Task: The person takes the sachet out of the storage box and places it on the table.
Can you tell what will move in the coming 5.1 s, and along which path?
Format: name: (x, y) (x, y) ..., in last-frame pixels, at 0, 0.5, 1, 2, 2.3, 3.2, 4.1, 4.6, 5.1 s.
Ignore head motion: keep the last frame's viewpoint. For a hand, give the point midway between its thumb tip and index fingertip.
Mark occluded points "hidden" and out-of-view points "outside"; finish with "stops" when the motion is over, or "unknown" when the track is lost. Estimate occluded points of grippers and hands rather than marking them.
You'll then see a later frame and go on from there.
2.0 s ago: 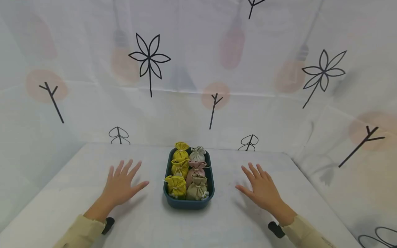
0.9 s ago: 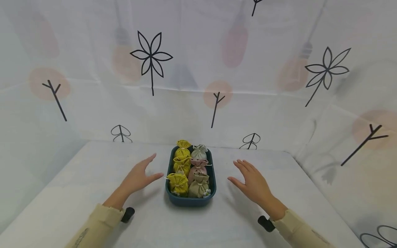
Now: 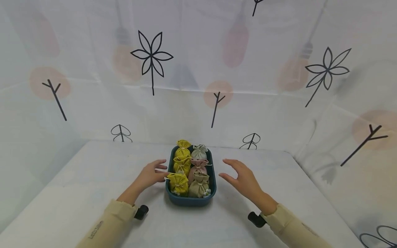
olive green sachet: (199, 186) (199, 186) (199, 186) (199, 186) (199, 186) (200, 184) (205, 177) (211, 174) (220, 172)
right hand: (227, 169) (221, 169) (214, 170) (205, 179) (205, 179) (207, 173) (216, 163) (223, 160) (233, 159)

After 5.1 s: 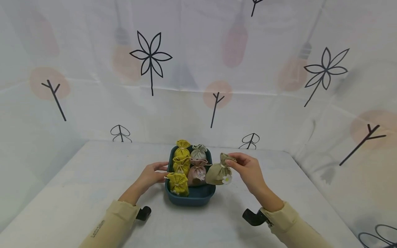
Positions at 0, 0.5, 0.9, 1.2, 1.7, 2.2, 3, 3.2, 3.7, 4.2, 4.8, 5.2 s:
olive green sachet: (219, 172) (226, 169) (227, 166) (226, 165) (226, 163) (227, 162) (226, 162) (226, 163) (227, 159) stops
right hand: (232, 159) (239, 157) (240, 155) (239, 154) (239, 152) (240, 150) (240, 153) (241, 153) (245, 159) (238, 163) (231, 162) (226, 161)

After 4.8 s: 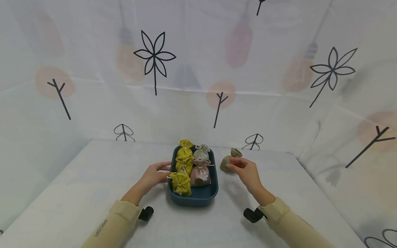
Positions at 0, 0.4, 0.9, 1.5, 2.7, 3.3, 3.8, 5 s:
pink sachet: (200, 174) (200, 174) (200, 174) (200, 174) (200, 174) (200, 173) (200, 168) (212, 166)
right hand: (234, 163) (229, 162) (223, 161) (218, 159) (206, 163) (206, 163) (208, 158) (224, 154)

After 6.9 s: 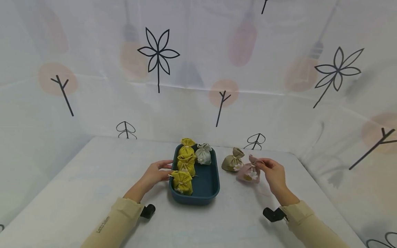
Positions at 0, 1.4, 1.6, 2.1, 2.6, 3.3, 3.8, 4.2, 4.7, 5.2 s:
pink sachet: (249, 171) (253, 166) (253, 166) (253, 161) stops
right hand: (264, 162) (267, 157) (269, 158) (273, 163) (266, 165) (254, 164) (245, 162) (240, 159) (231, 151) (224, 146)

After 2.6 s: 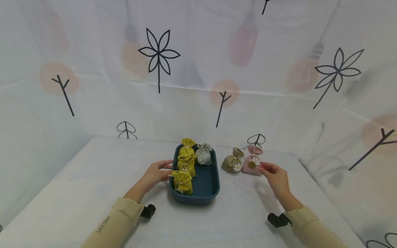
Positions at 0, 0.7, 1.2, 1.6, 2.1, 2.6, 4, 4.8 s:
right hand: (266, 165) (254, 164) (245, 162) (240, 160) (231, 152) (224, 146) (212, 143) (211, 146)

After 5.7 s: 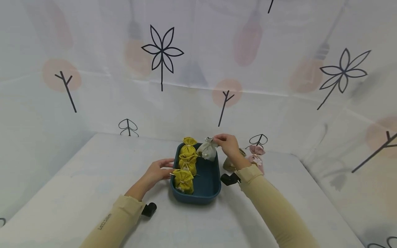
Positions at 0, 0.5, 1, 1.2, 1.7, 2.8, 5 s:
pale gray sachet: (207, 150) (209, 150) (217, 152) (223, 154) (234, 163) (238, 176) (237, 176)
right hand: (219, 139) (222, 138) (232, 139) (238, 141) (249, 153) (253, 165) (242, 158)

